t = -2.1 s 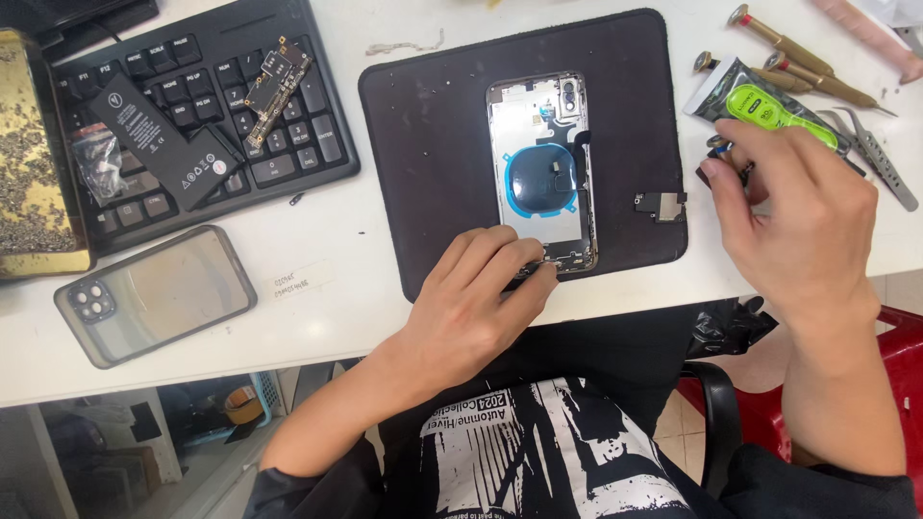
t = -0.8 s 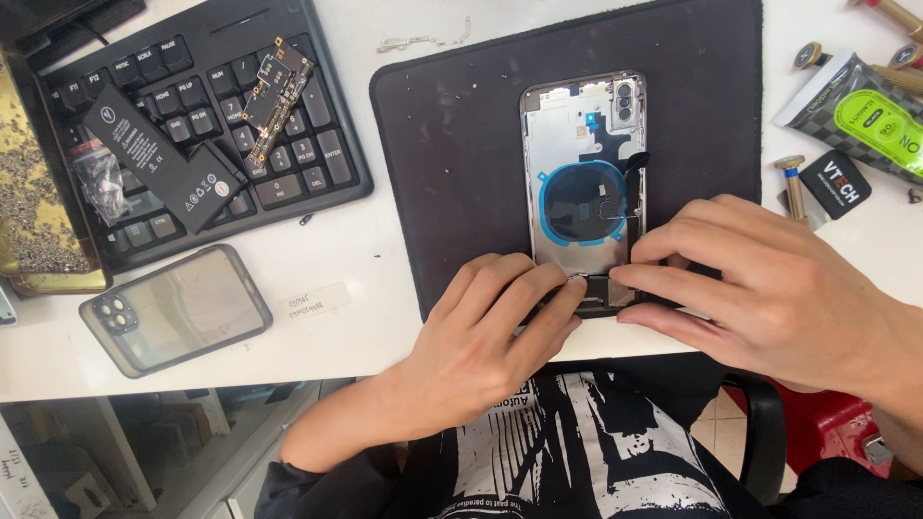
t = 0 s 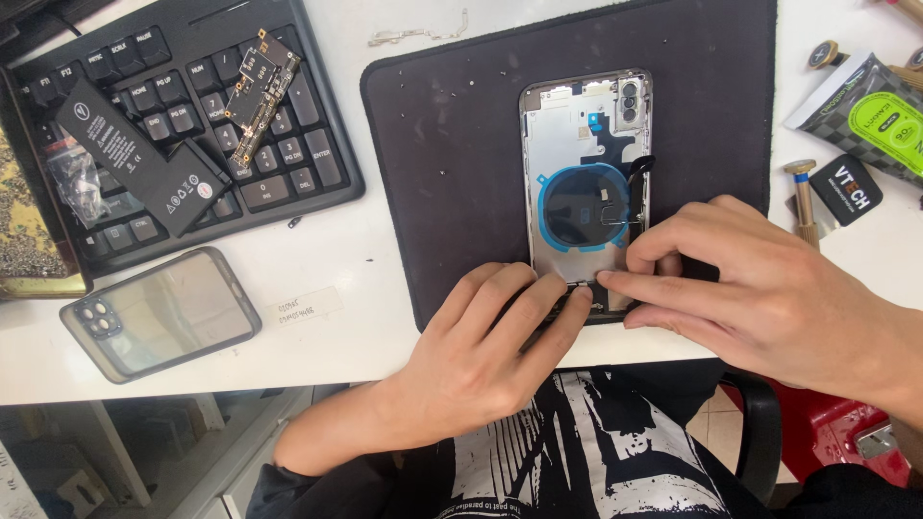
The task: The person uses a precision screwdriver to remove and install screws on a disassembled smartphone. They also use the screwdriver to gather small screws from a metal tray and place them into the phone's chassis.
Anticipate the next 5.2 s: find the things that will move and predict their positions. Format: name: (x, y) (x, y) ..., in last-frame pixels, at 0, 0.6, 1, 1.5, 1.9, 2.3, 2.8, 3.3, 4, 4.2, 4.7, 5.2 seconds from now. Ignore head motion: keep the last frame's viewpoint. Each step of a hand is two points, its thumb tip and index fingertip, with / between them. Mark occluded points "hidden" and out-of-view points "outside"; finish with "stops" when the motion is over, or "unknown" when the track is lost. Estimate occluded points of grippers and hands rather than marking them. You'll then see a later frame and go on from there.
gold precision screwdriver with blue band: (806, 213) (806, 213) (806, 213) (806, 213) (806, 213) (806, 213) (806, 213) (806, 213) (806, 213) (806, 213) (812, 221) (832, 201)
left hand: (551, 333)/(578, 294) (557, 334)/(586, 295) (549, 332)/(587, 293) (547, 330)/(584, 290) (549, 327)/(588, 291) (563, 320)/(599, 292) (564, 329)/(586, 305) (563, 321)/(585, 300) (554, 337)/(590, 303) (564, 345)/(594, 301) (611, 335)/(611, 306) (591, 338)/(601, 306)
right hand: (640, 337)/(613, 285) (639, 311)/(623, 283) (639, 313)/(630, 279) (638, 314)/(634, 283) (627, 342)/(627, 282) (625, 331)/(635, 280) (610, 349)/(595, 291) (615, 343)/(594, 287) (616, 341)/(604, 287) (670, 328)/(657, 269) (823, 270)/(838, 234) (826, 242)/(841, 229)

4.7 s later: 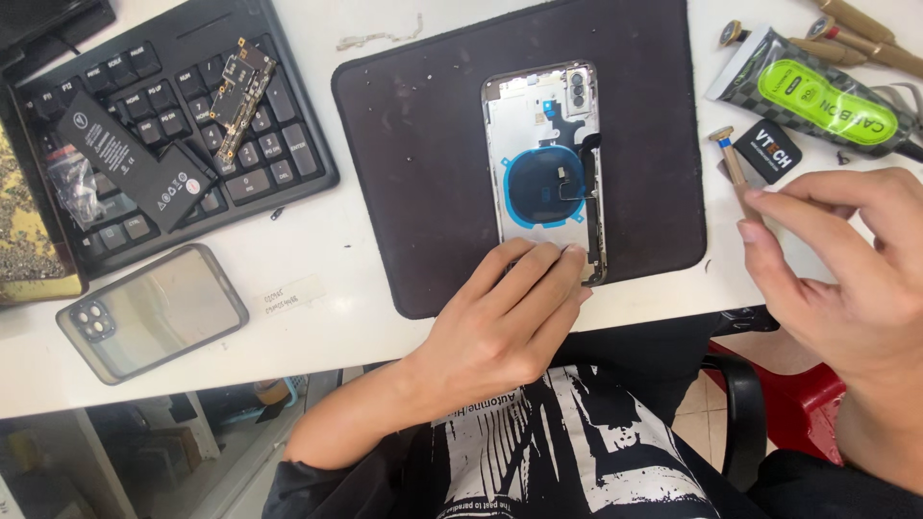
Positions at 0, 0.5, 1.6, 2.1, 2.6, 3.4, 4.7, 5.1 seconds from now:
gold precision screwdriver with blue band: (738, 182) (757, 169) (441, 139) (637, 205) (674, 240) (673, 245) (626, 261) (666, 268)
open phone chassis with blue-ringed coil: (545, 177) (548, 171) (536, 161) (553, 173) stops
left hand: (573, 297)/(570, 269) (555, 301)/(561, 269) (567, 309)/(566, 275) (561, 304)/(565, 264) (577, 304)/(569, 268) (569, 303)/(573, 268) (544, 303)/(571, 263) (579, 317)/(577, 265)
right hand: (758, 229)/(763, 192) (761, 205)/(771, 192) (456, 136)/(464, 103) (626, 212)/(690, 142) (671, 241)/(732, 153) (661, 249)/(725, 178) (619, 260)/(672, 212) (667, 267)/(732, 189)

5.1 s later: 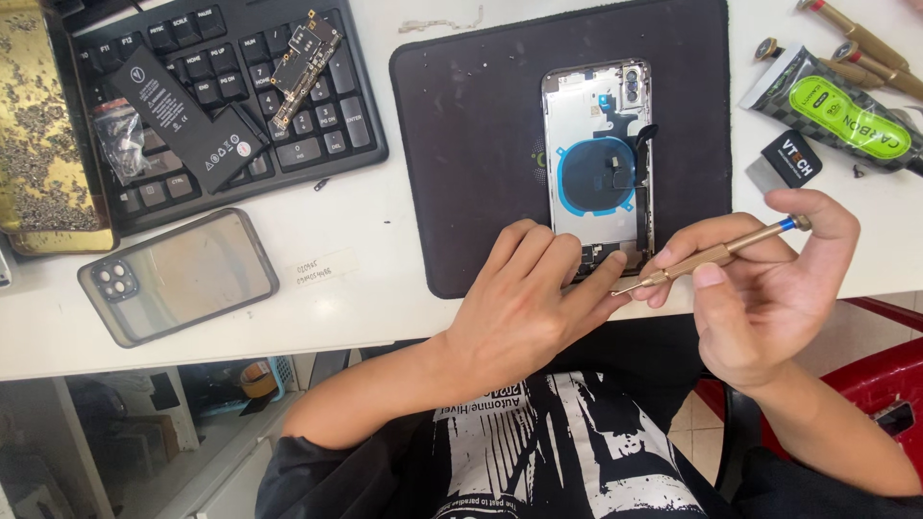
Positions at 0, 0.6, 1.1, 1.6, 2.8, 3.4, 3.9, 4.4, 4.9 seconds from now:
gold precision screwdriver with blue band: (711, 257) (702, 259) (702, 266) (680, 265) (620, 266) (620, 267) (638, 277) (639, 273) hidden
left hand: (616, 305)/(620, 254) (609, 303)/(621, 253) (609, 303)/(619, 251) (580, 295)/(612, 254) (579, 299)/(594, 272) (579, 301)/(596, 270) (584, 306)/(598, 275) (581, 299)/(584, 279) (589, 296)/(597, 265)
right hand: (704, 261)/(772, 191) (688, 264)/(756, 205) (677, 269)/(754, 212) (654, 267)/(721, 224) (611, 285)/(612, 272) (624, 281)/(622, 274) (602, 294)/(605, 283) (599, 274)/(597, 277) (609, 263)/(618, 252)

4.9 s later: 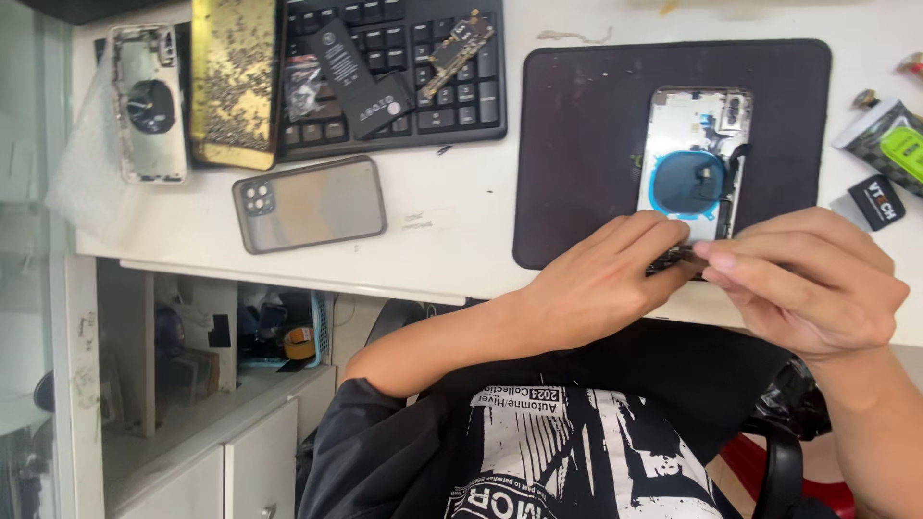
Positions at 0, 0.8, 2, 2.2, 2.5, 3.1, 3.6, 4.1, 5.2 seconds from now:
gold precision screwdriver with blue band: hidden hidden (828, 135) (777, 167) (704, 218) (645, 249) (654, 247) (664, 246) (672, 243)
gold metal tray of small screws: (235, 75) (280, 73) (532, 233) (539, 227) (531, 236) stops
open phone chassis with blue-ringed coil: (692, 176) (714, 176) stops
left hand: (668, 290)/(681, 264) (345, 123)/(246, 57) (492, 301)/(493, 173) (499, 294)/(513, 177) (532, 305)/(547, 250) (539, 304)/(535, 263) (552, 302)/(548, 260) (549, 318)/(546, 259) (522, 314)/(505, 263)
right hand: (695, 262)/(710, 248) (773, 195)/(818, 158) (803, 153)/(838, 112) (780, 169)/(809, 125) (690, 220)/(733, 154) (635, 264)/(673, 190) (649, 258)/(694, 191) (654, 252)/(702, 191) (665, 256)/(716, 195)

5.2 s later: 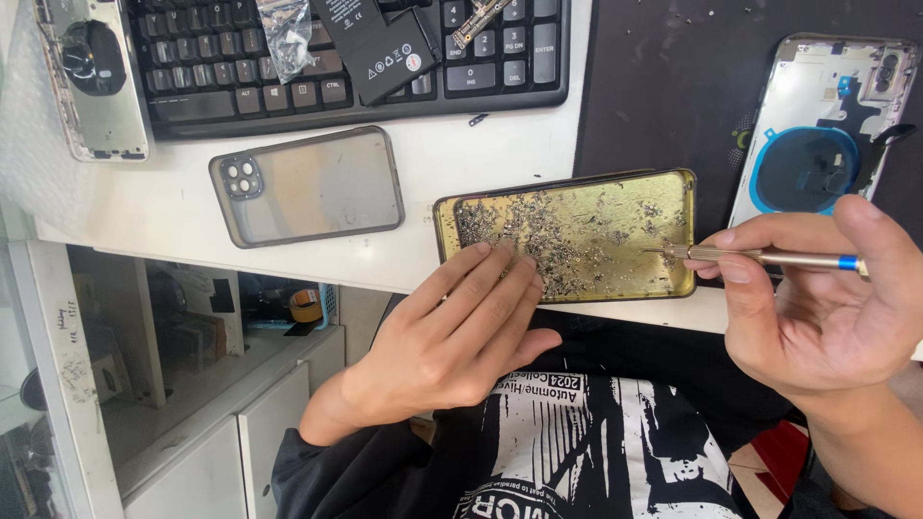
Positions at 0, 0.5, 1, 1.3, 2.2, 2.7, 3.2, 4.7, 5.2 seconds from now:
left hand: (556, 335)/(536, 273) (568, 327)/(546, 253) (579, 336)/(570, 264) (566, 321)/(547, 250) (558, 327)/(536, 241) (558, 326)/(542, 247) (567, 325)/(560, 239) (568, 328)/(559, 245) (561, 328)/(549, 256)
right hand: (738, 264)/(846, 206) (736, 264)/(841, 204) (738, 266)/(841, 209) (737, 265)/(842, 209) (744, 262)/(850, 208) (740, 261)/(847, 203) (737, 262)/(842, 205) (732, 261)/(838, 201) (728, 254)/(831, 190)

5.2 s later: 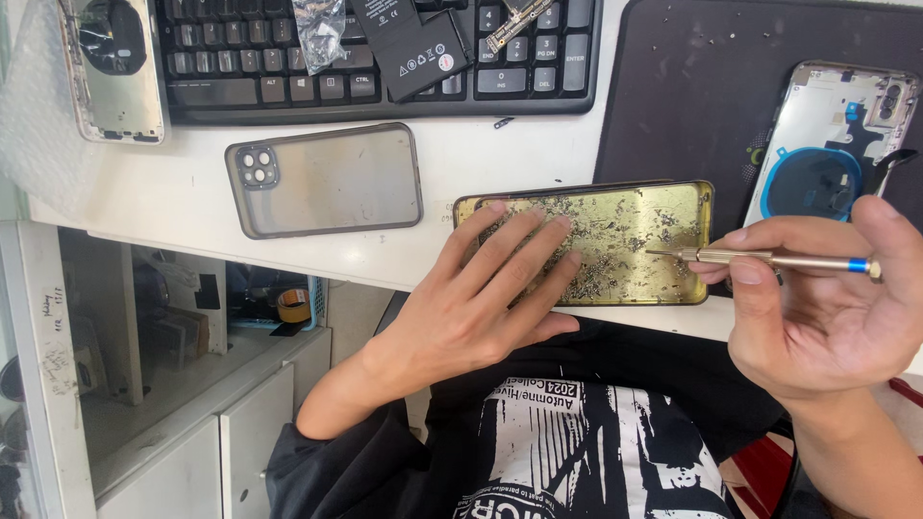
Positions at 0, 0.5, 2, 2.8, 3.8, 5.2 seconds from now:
gold precision screwdriver with blue band: (764, 258) (693, 255) (707, 240) (702, 241) (703, 250) (690, 250)
left hand: (576, 329)/(568, 257) (574, 321)/(558, 246) (594, 272)/(587, 253) (588, 270)/(584, 251) (571, 267)/(568, 251) (586, 277)/(579, 257)
right hand: (742, 262)/(851, 204) (669, 254)/(747, 191) (698, 235)/(778, 168) (694, 237)/(769, 167) (691, 253)/(771, 176) (684, 246)/(752, 168)

